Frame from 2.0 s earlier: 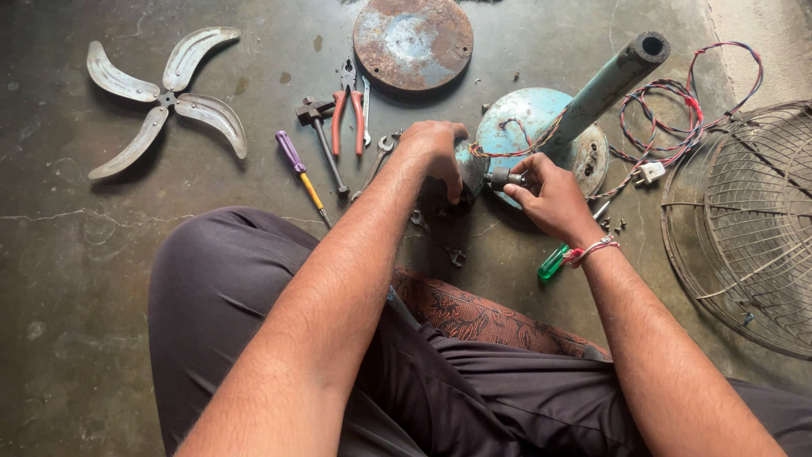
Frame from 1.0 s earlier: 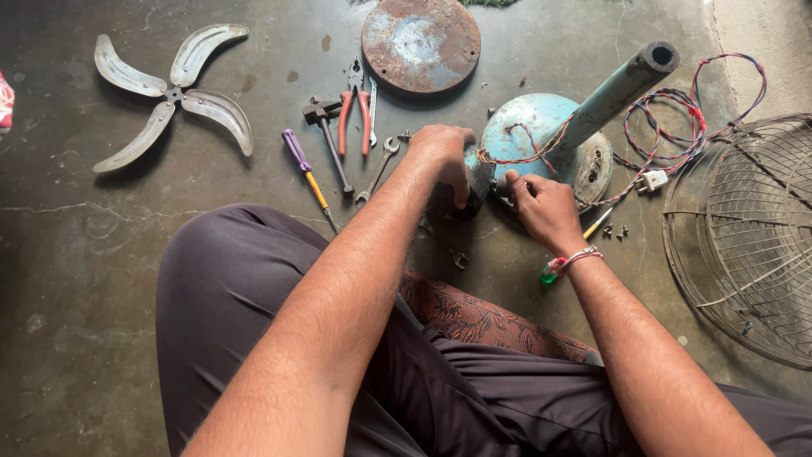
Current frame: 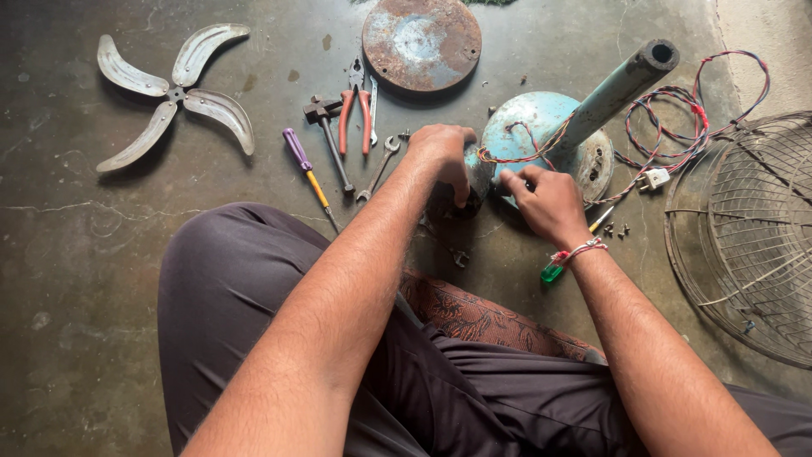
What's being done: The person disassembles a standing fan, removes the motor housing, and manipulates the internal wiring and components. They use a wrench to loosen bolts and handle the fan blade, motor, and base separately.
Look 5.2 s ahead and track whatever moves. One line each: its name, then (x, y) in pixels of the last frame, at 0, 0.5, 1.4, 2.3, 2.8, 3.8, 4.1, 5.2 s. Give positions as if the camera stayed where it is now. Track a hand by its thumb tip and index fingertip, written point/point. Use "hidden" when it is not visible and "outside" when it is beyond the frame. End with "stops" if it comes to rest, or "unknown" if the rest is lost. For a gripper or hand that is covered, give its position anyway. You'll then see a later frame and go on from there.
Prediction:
left hand: (457, 204)/(470, 143) (458, 202)/(469, 136) (475, 210)/(473, 136) (470, 207)/(471, 136) stops
right hand: (503, 177)/(516, 180) (501, 175)/(515, 178) (497, 188)/(513, 167) (505, 166)/(507, 171) (497, 178)/(507, 175) (500, 181)/(509, 176) (498, 185)/(508, 179) (502, 193)/(509, 192)

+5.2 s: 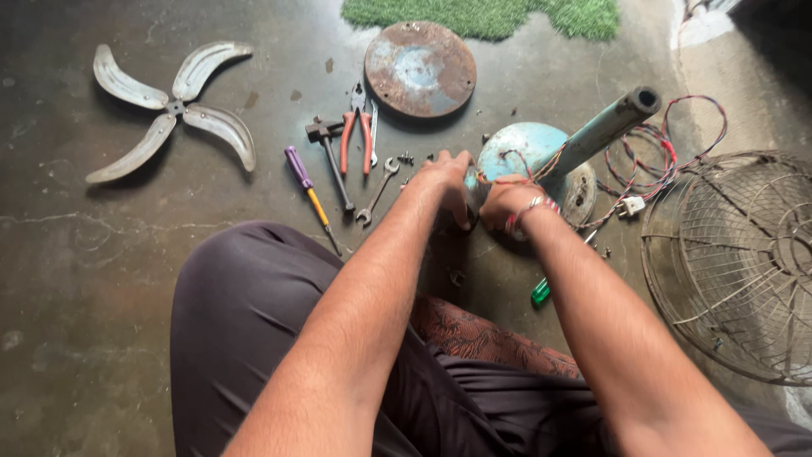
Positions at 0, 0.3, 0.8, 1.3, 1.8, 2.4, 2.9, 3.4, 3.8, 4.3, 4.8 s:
right hand: (494, 218)/(500, 217) (500, 201)/(502, 202) (493, 205)/(501, 202) (497, 226)/(503, 224) (492, 229)/(505, 192) (494, 216)/(502, 204) (511, 208)/(502, 205) (529, 203)/(516, 204) (529, 212)/(523, 208) (554, 190)/(547, 200) (711, 178)/(560, 141)

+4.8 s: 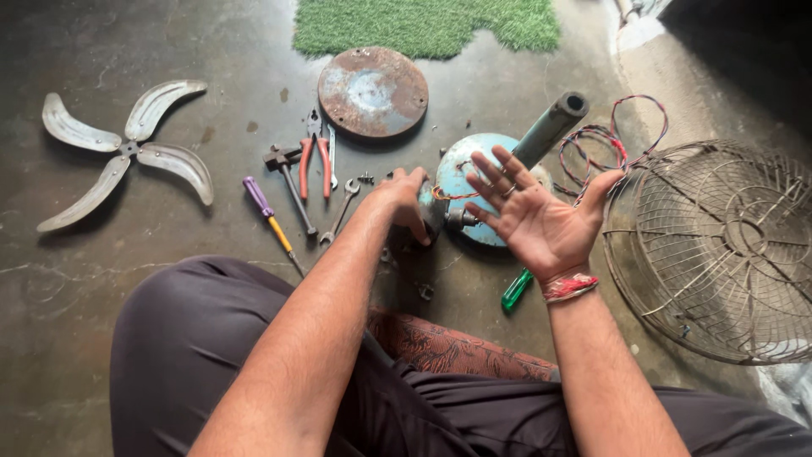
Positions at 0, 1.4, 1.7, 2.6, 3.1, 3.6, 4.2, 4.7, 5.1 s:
blue-grey fan motor housing: (430, 207) (426, 209) (412, 217) (440, 166) (450, 141) (477, 114) outside outside (527, 12)
left hand: (423, 244)/(422, 175) (412, 240)/(423, 176) (409, 235)/(401, 176) (387, 118)/(433, 156) (429, 110)/(433, 107) (487, 107)/(459, 67) (713, 7)/outside outside outside
right hand: (633, 169)/(495, 146) (419, 253)/(435, 182) (413, 256)/(431, 191) (438, 191)/(457, 157) (458, 196)/(468, 182) (470, 185)/(518, 78) (629, 75)/outside (672, 49)/outside (557, 100)/(558, 82)

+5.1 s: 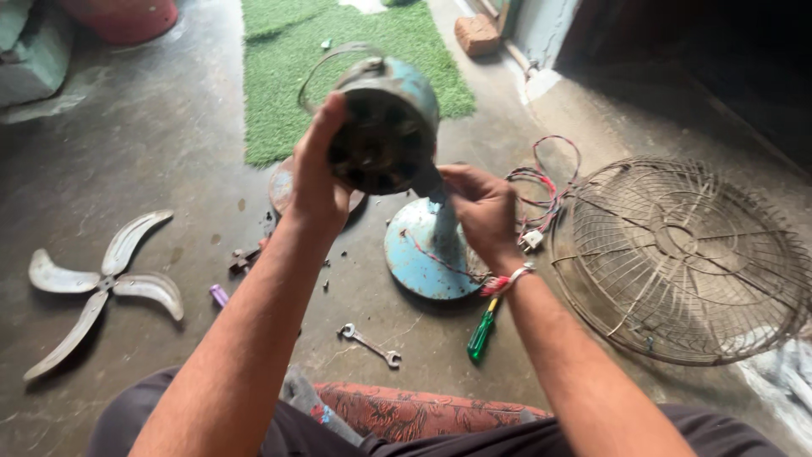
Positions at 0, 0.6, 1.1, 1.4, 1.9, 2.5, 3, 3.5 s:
blue-grey fan motor housing: (383, 127) (437, 114) (479, 101) (501, 84) (500, 80) (483, 89) (480, 90) (482, 107)
twisted red and black power cord: (482, 278) (482, 278) (482, 278) (482, 278) (481, 250) (484, 246) (491, 253) (491, 253)
left hand: (331, 105)/(359, 96) (414, 82)/(411, 90) (475, 71)/(438, 73) (444, 150)/(434, 119) (445, 144)/(443, 141) (453, 150)/(447, 146) (475, 87)/(438, 61) (475, 106)/(437, 77)
right hand: (439, 182)/(436, 167) (512, 114)/(494, 90) (519, 75)/(502, 41) (594, 44)/(526, 27) (596, 42)/(530, 39) (555, 56)/(519, 42) (552, 61)/(524, 53) (539, 81)/(522, 66)

